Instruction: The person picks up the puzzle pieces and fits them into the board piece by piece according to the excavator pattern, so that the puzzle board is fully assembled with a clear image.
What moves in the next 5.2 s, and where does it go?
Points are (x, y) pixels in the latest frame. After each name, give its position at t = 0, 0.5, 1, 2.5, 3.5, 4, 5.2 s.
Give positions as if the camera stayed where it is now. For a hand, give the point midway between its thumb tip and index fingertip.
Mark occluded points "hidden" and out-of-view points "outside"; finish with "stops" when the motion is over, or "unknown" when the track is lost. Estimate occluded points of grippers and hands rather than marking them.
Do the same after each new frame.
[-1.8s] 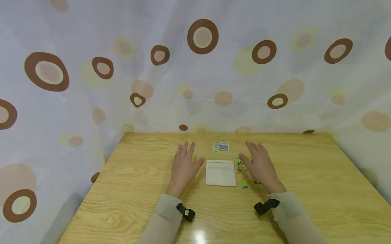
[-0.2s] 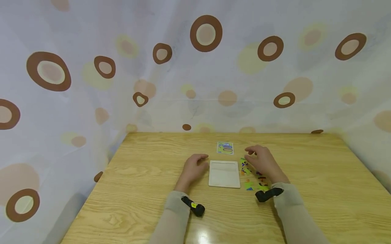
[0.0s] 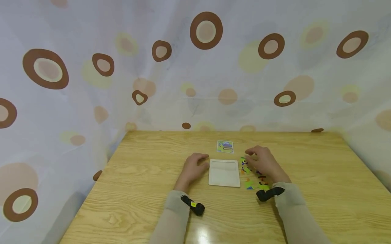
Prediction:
green puzzle piece with black and yellow spot: (244, 161) (244, 161) (244, 161) (234, 162) (220, 165) (218, 167) (215, 166)
right hand: (247, 154) (248, 157) (248, 160) (240, 160) (226, 163) (224, 164) (221, 165)

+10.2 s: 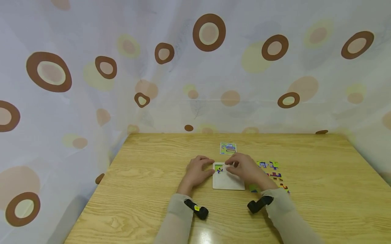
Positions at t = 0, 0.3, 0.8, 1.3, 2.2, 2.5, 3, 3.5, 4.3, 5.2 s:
green puzzle piece with blue cab window: (263, 164) (263, 164) (263, 164) (263, 164) (263, 164) (261, 164) (261, 164) (259, 161) (252, 159) (240, 160)
right hand: (229, 165) (234, 163) (246, 159) (256, 158) (264, 160) (264, 161) (263, 162) (262, 159) (255, 158) (243, 159)

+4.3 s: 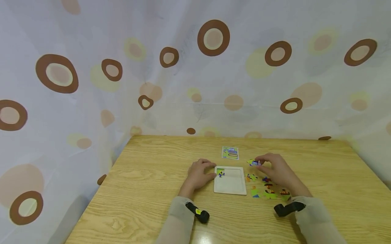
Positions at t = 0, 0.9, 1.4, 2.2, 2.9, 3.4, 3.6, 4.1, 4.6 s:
green puzzle piece with blue cab window: (255, 163) (242, 164) (233, 164) (229, 170) stops
right hand: (257, 162) (245, 163) (238, 163) (233, 169) stops

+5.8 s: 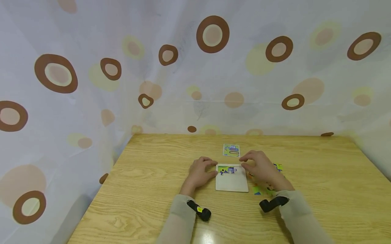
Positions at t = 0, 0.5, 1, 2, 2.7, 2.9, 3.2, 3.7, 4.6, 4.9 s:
green and purple corner puzzle piece: (279, 167) (279, 167) (279, 167) (279, 167) (278, 167) (278, 167) (278, 167) (277, 166) (266, 164) (261, 161)
right hand: (243, 161) (255, 158) (268, 157) (277, 160) (279, 163) (279, 164) (278, 164) (278, 163) (268, 161) (263, 160)

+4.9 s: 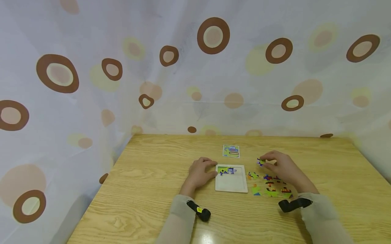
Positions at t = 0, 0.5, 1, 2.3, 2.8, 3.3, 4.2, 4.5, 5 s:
green and purple corner puzzle piece: (261, 162) (250, 162) (241, 165) (238, 171) stops
right hand: (263, 160) (252, 160) (244, 163) (240, 169) (240, 169) (240, 169) (240, 169) (241, 168) (245, 165)

